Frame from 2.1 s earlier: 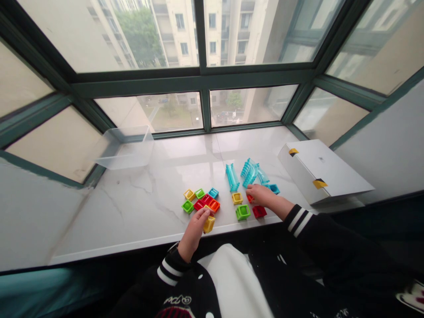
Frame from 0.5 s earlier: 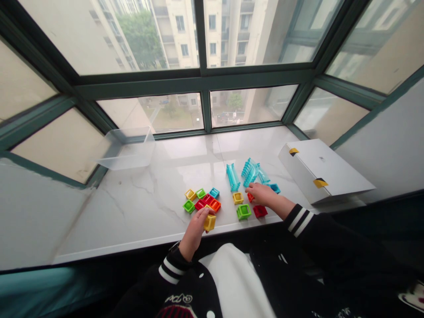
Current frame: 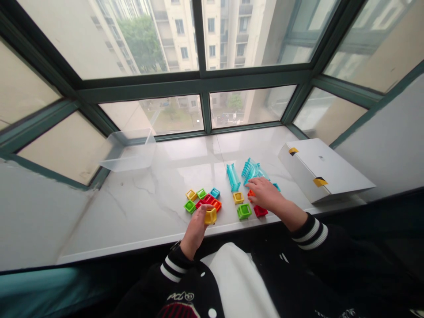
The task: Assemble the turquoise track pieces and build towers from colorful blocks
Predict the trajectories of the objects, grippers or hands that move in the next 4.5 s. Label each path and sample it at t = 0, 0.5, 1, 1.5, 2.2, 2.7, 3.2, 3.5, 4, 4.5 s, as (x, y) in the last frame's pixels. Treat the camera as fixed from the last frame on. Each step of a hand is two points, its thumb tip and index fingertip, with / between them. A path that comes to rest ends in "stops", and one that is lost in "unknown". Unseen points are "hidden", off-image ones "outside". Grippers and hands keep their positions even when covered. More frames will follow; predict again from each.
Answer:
yellow block: (211, 216) (215, 215) (220, 212) (221, 216) (248, 188) (241, 191) (239, 193) stops
left hand: (205, 204)/(212, 208) (208, 204)/(217, 202) (220, 212)/(219, 208) (219, 212)/(221, 213) (231, 204)/(231, 195) (238, 202)/(236, 192) stops
right hand: (249, 195)/(245, 187) (220, 221)/(215, 208) (224, 219)/(219, 201) (225, 220)/(218, 206) (252, 191)/(250, 183) (243, 196)/(240, 188) (240, 198)/(237, 191) stops

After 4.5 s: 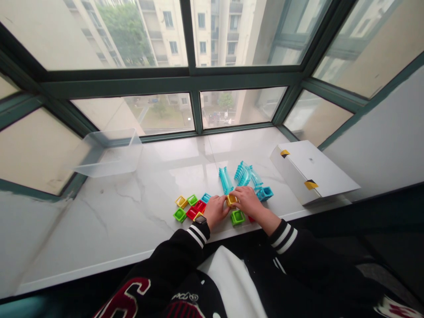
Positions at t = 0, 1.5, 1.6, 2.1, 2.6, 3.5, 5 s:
green block: (180, 216) (182, 214) (182, 215) (180, 221) (177, 218) (220, 220) (240, 213)
left hand: (229, 207)/(229, 200) (182, 219)/(182, 205) (181, 220)/(182, 206) (176, 226)/(182, 209) (175, 224)/(174, 211) (219, 225)/(215, 207) (238, 224)/(235, 214)
right hand: (232, 204)/(230, 197) (201, 229)/(193, 217) (202, 232)/(194, 217) (201, 234)/(194, 219) (202, 235)/(193, 218) (226, 227)/(218, 201) (245, 220)/(241, 208)

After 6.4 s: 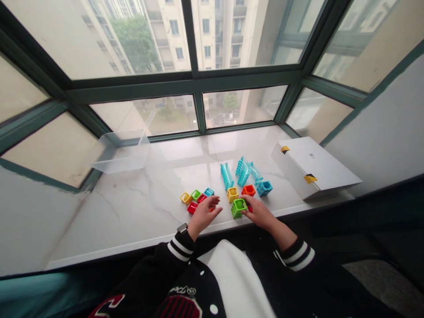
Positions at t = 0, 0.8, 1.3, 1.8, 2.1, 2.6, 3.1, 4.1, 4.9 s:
yellow block: (201, 212) (201, 212) (203, 216) (206, 219) (203, 213) (220, 193) (220, 199) (228, 192) (239, 185)
red block: (192, 208) (194, 213) (195, 217) (196, 217) (192, 212) (193, 211) stops
left hand: (222, 208)/(220, 199) (198, 215)/(201, 207) (196, 220)/(201, 213) (195, 222)/(201, 213) (192, 216)/(197, 208) (196, 214)/(197, 205) (215, 210)/(211, 194) (222, 196)/(227, 198) (232, 200)/(230, 186)
right hand: (243, 211)/(238, 199) (236, 207)/(229, 203) (206, 231)/(202, 219) (210, 228)/(209, 225) (209, 220)/(208, 219) (227, 199)/(227, 198) (227, 203)/(225, 204) (234, 200)/(230, 183) (243, 189)/(238, 180)

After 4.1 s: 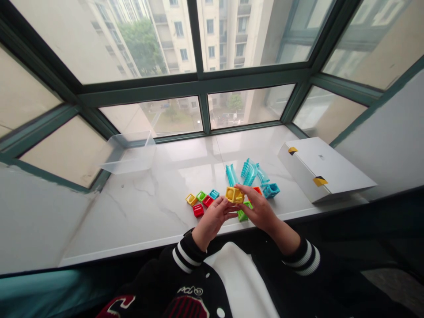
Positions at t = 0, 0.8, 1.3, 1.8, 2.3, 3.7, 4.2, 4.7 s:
yellow block: (235, 195) (245, 188) (239, 191) stops
left hand: (228, 199)/(233, 200) (238, 202)/(236, 188) (238, 201)/(236, 188) (239, 200)/(238, 191) (239, 200)/(237, 193) (186, 206)/(179, 200) (201, 215)/(200, 204) (201, 214)/(203, 204)
right hand: (240, 203)/(236, 186) (249, 191)/(244, 182) (244, 194)/(238, 186) (244, 195)/(239, 186) (244, 195)/(239, 186) (245, 195)/(239, 183) (241, 191)/(237, 188) (230, 210)/(224, 209)

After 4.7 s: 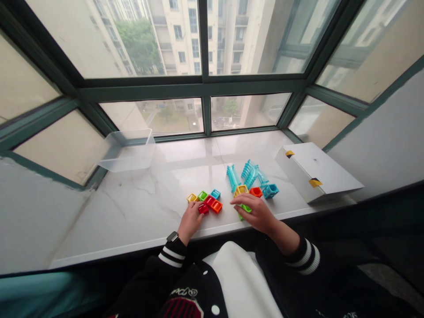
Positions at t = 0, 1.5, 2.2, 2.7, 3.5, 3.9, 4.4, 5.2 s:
red block: (203, 208) (223, 208) (261, 198) (272, 206) (263, 207) stops
left hand: (203, 213)/(205, 203) (220, 216)/(215, 203) (240, 207)/(237, 195) (224, 202)/(222, 198) (226, 206)/(225, 204) (226, 207)/(226, 205) (223, 208)/(223, 205) (191, 201)/(190, 197)
right hand: (236, 207)/(230, 206) (229, 215)/(227, 196) (255, 206)/(263, 185) (268, 211)/(273, 197) (259, 213)/(262, 199) (259, 213)/(262, 200) (256, 213)/(261, 199) (269, 205)/(274, 190)

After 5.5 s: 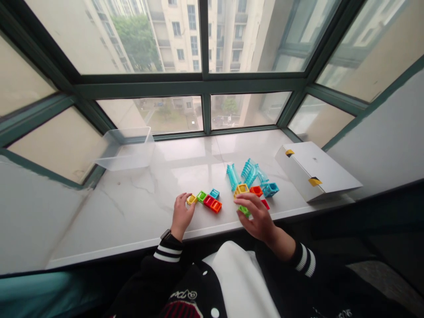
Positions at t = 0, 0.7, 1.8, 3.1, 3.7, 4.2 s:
yellow block: (191, 200) (191, 200) (194, 210) (239, 194) (253, 182) (244, 185)
left hand: (193, 202)/(192, 195) (192, 208)/(199, 197) (195, 211)/(188, 200) (241, 203)/(234, 188) (240, 194)/(237, 181) (242, 194)/(238, 180)
right hand: (240, 211)/(234, 201) (218, 228)/(214, 209) (221, 234)/(214, 216) (245, 198)/(239, 186) (257, 188)/(256, 177) (249, 190)/(245, 180)

